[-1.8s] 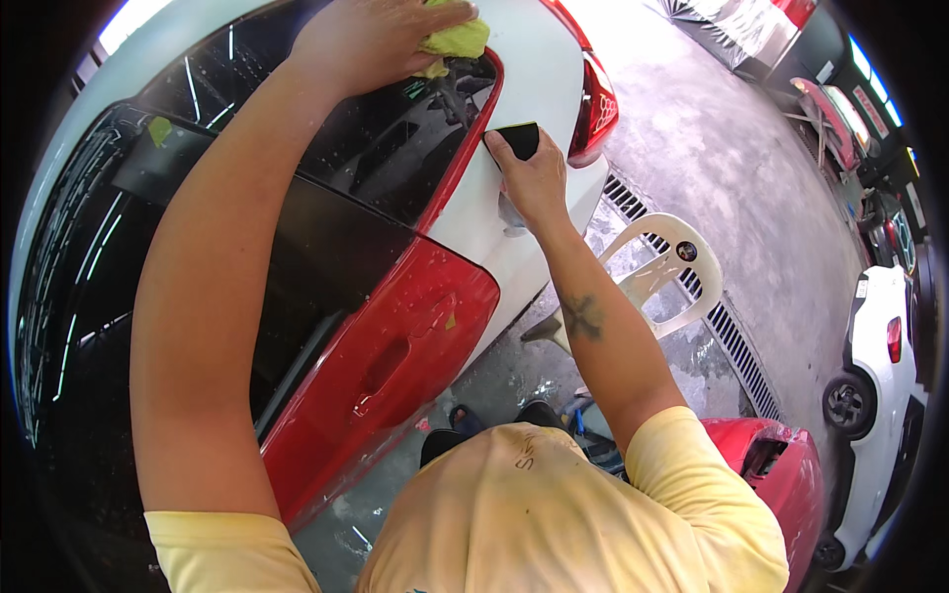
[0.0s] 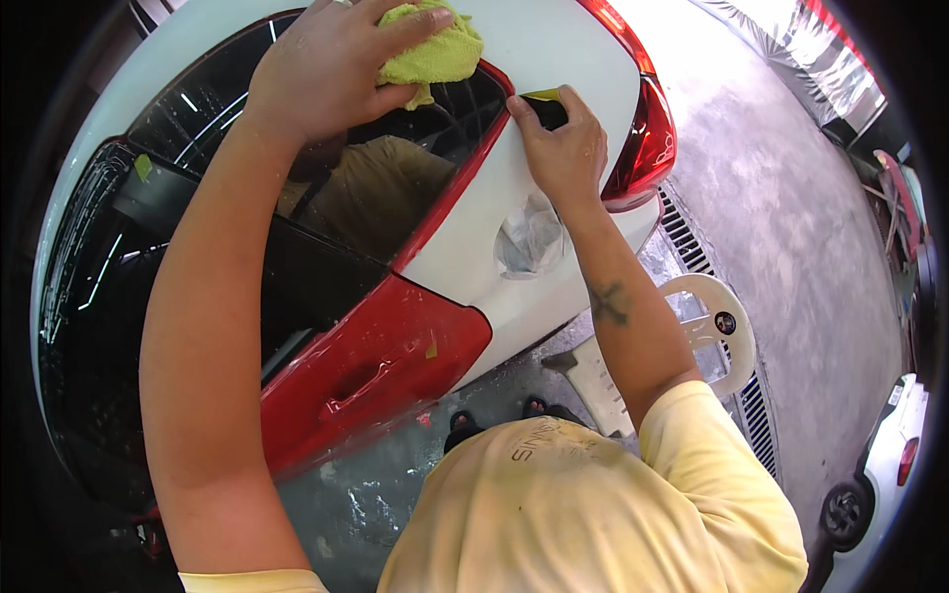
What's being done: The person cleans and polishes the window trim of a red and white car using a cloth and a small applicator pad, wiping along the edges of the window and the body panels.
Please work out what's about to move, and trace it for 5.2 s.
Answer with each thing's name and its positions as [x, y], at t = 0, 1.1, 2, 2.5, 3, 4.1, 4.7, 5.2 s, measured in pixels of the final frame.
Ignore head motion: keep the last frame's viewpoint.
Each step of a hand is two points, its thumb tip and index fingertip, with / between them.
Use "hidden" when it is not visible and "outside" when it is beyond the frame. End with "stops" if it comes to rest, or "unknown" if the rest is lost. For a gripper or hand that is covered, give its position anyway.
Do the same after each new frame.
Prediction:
black and yellow squeegee pad: [544, 110] [539, 108] [537, 128] [545, 112] [539, 102] [531, 138] [531, 200] [563, 132]
right hand: [508, 109]/[536, 122] [505, 106]/[534, 118] [499, 127]/[525, 123] [506, 119]/[531, 118] [505, 108]/[533, 114] [495, 132]/[527, 141] [502, 210]/[495, 141] [537, 135]/[556, 114]

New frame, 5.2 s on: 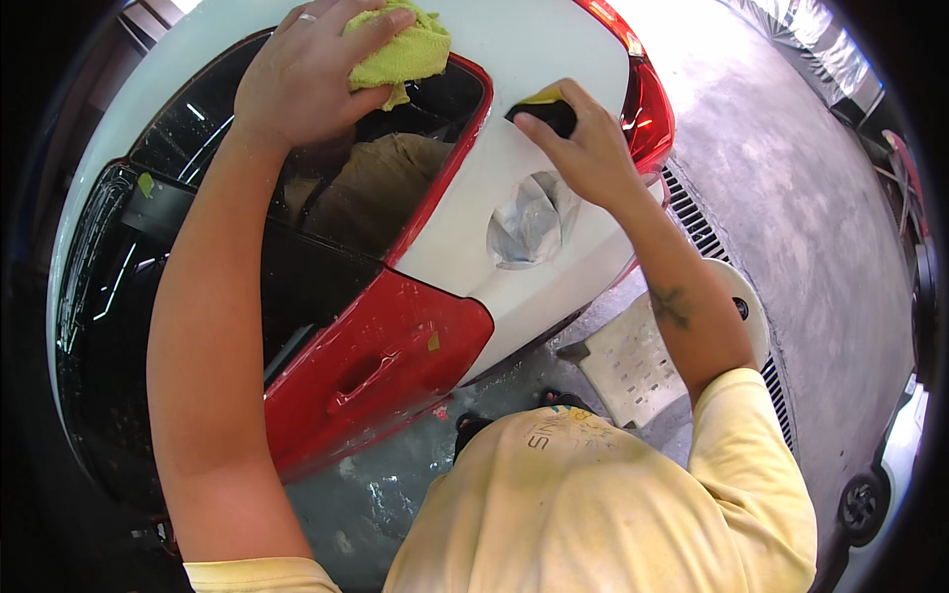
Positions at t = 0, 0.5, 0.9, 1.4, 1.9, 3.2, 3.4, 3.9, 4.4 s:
black and yellow squeegee pad: [546, 113] [525, 110] [534, 111] [531, 122] [518, 142] [533, 93] [481, 200] [512, 138] [477, 200]
left hand: [377, 85]/[405, 17] [384, 89]/[404, 16] [391, 87]/[409, 20] [390, 81]/[405, 15] [391, 70]/[419, 8] [384, 81]/[407, 16] stops
right hand: [517, 118]/[538, 95] [488, 107]/[515, 111] [496, 100]/[521, 109] [491, 113]/[513, 119] [484, 118]/[512, 125] [498, 92]/[531, 107] [449, 187]/[489, 193] [474, 131]/[512, 144] [447, 180]/[491, 197]

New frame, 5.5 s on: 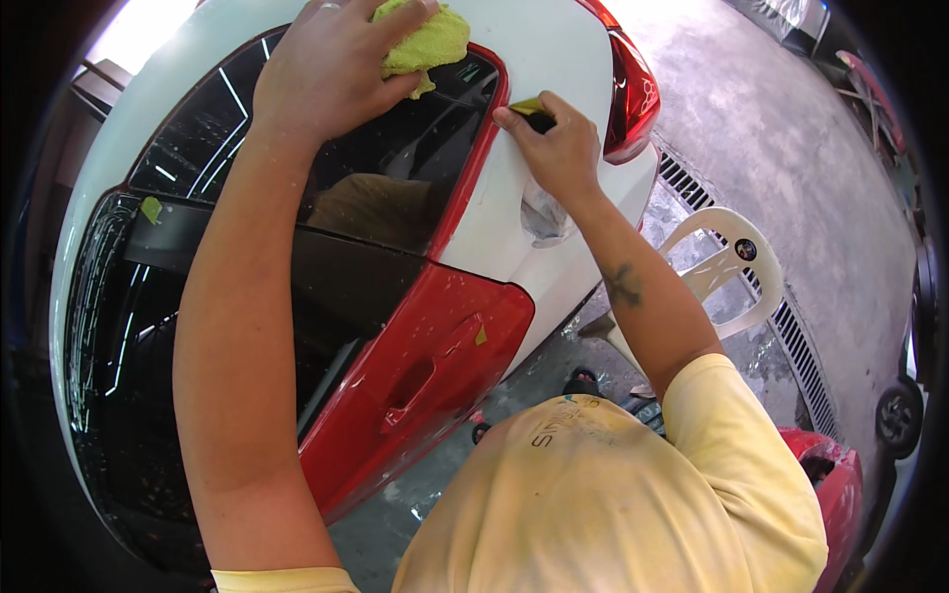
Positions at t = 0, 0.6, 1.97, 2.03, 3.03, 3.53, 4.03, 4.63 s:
yellow-green microfiber cloth: [429, 37] [426, 41] [425, 62] [430, 60] [429, 42] [495, 181] [384, 224] [291, 129]
black and yellow squeegee pad: [534, 116] [527, 132] [514, 183] [504, 206] [603, 124] [687, 273] [640, 286] [503, 244]
left hand: [408, 78]/[420, 7] [408, 80]/[418, 11] [413, 73]/[422, 6] [414, 72]/[423, 5] [432, 78]/[439, 9] [489, 215]/[505, 187] [373, 246]/[391, 212] [283, 144]/[271, 84]
right hand: [495, 120]/[532, 135] [488, 127]/[529, 146] [475, 183]/[513, 193] [466, 201]/[504, 208] [567, 125]/[591, 124] [672, 274]/[685, 259] [629, 291]/[629, 271] [526, 258]/[480, 241]

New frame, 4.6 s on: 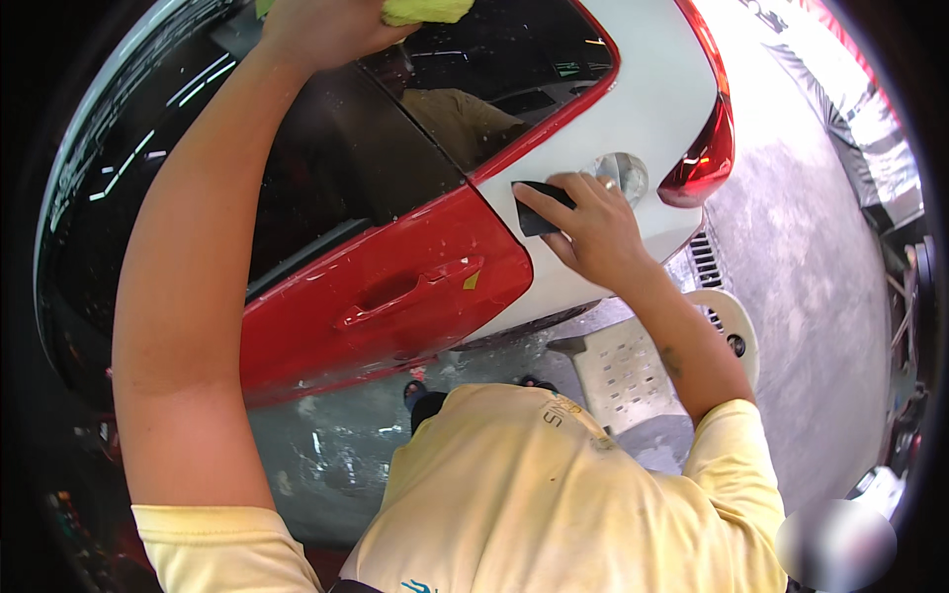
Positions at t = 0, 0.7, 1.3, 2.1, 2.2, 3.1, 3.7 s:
black and yellow squeegee pad: [541, 206] [556, 162] [577, 147] [585, 147] [513, 191] stops
right hand: [553, 230]/[524, 192] [568, 172]/[531, 156] [567, 167]/[533, 142] [567, 168]/[541, 140] [535, 191]/[504, 168] [523, 194]/[486, 184] [528, 190]/[487, 181]

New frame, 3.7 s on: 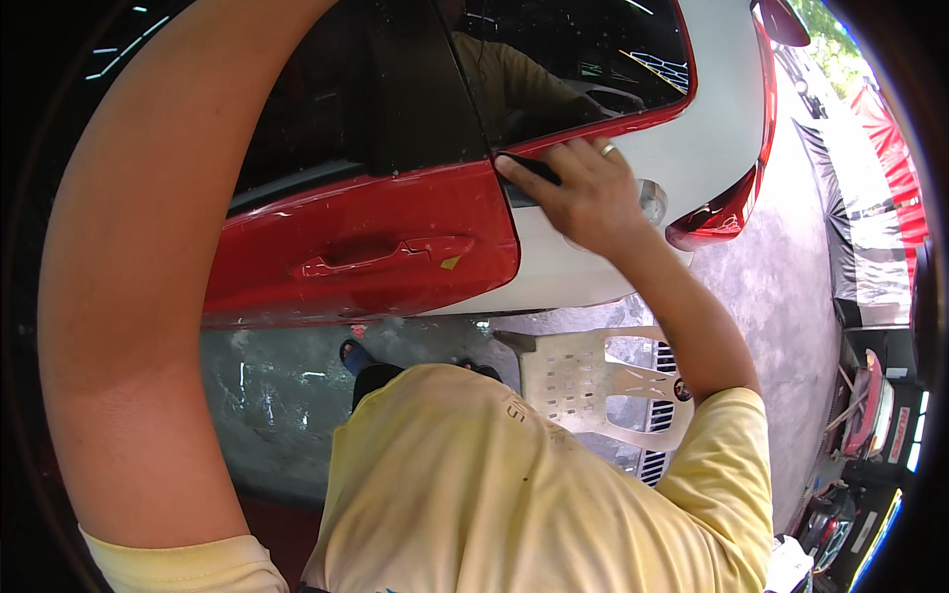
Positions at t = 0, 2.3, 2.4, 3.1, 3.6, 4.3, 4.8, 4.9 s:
yellow-green microfiber cloth: hidden outside outside outside outside [498, 149] [712, 127] [727, 38]
black and yellow squeegee pad: [528, 176] [533, 182] [561, 177] [673, 137] [622, 165] [663, 271] [681, 316] [673, 309]
left hand: outside outside outside outside outside [484, 173]/[510, 159] [704, 132]/[721, 123] [725, 49]/[741, 26]
right hand: [548, 184]/[511, 161] [552, 188]/[525, 158] [577, 181]/[555, 149] [657, 151]/[651, 121] [608, 171]/[607, 137] [628, 251]/[672, 254] [677, 313]/[681, 306] [672, 305]/[677, 295]

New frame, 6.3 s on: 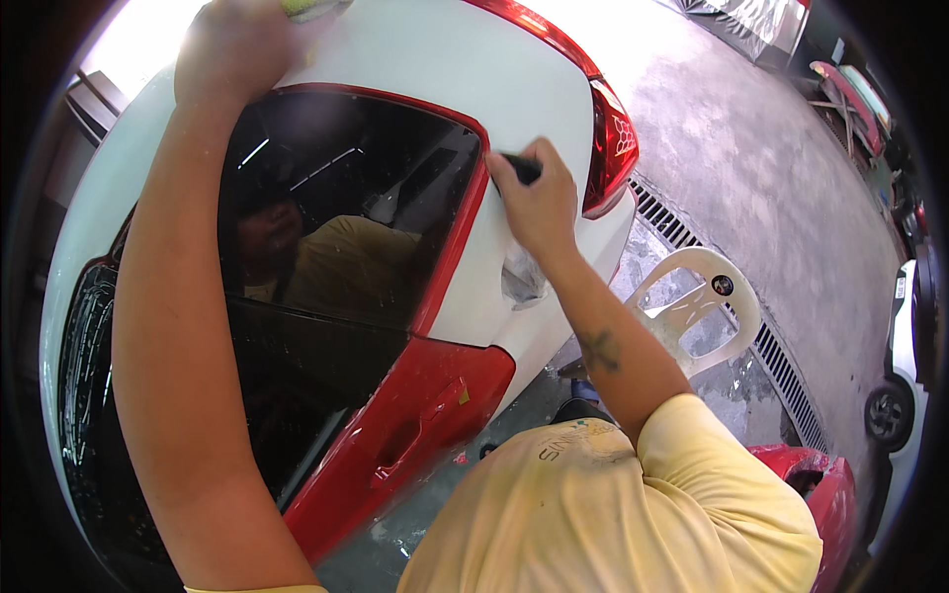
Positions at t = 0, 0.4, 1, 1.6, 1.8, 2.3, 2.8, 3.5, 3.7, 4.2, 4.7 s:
yellow-green microfiber cloth: [307, 6] [301, 9] [286, 14] [287, 8] [284, 10] [299, 13] [451, 67] [443, 65] [446, 67] [474, 87] [206, 72]
black and yellow squeegee pad: [520, 168] [517, 141] [511, 133] [515, 145] [510, 130] [514, 137] [515, 159] [523, 84] [616, 137] [609, 200] [513, 141]
left hand: [326, 9]/outside [323, 11]/[285, 1] [318, 13]/[281, 2] [301, 15]/outside [300, 14]/outside [314, 17]/outside [440, 72]/[440, 39] [445, 79]/[438, 42] [450, 109]/[451, 40] [469, 140]/[490, 64] [229, 75]/[200, 52]
right hand: [490, 144]/[521, 159] [480, 143]/[515, 155] [479, 134]/[516, 147] [476, 141]/[515, 152] [476, 133]/[517, 143] [474, 143]/[516, 143] [475, 152]/[516, 149] [489, 85]/[525, 86] [595, 134]/[616, 123] [604, 188]/[604, 180] [484, 144]/[517, 131]

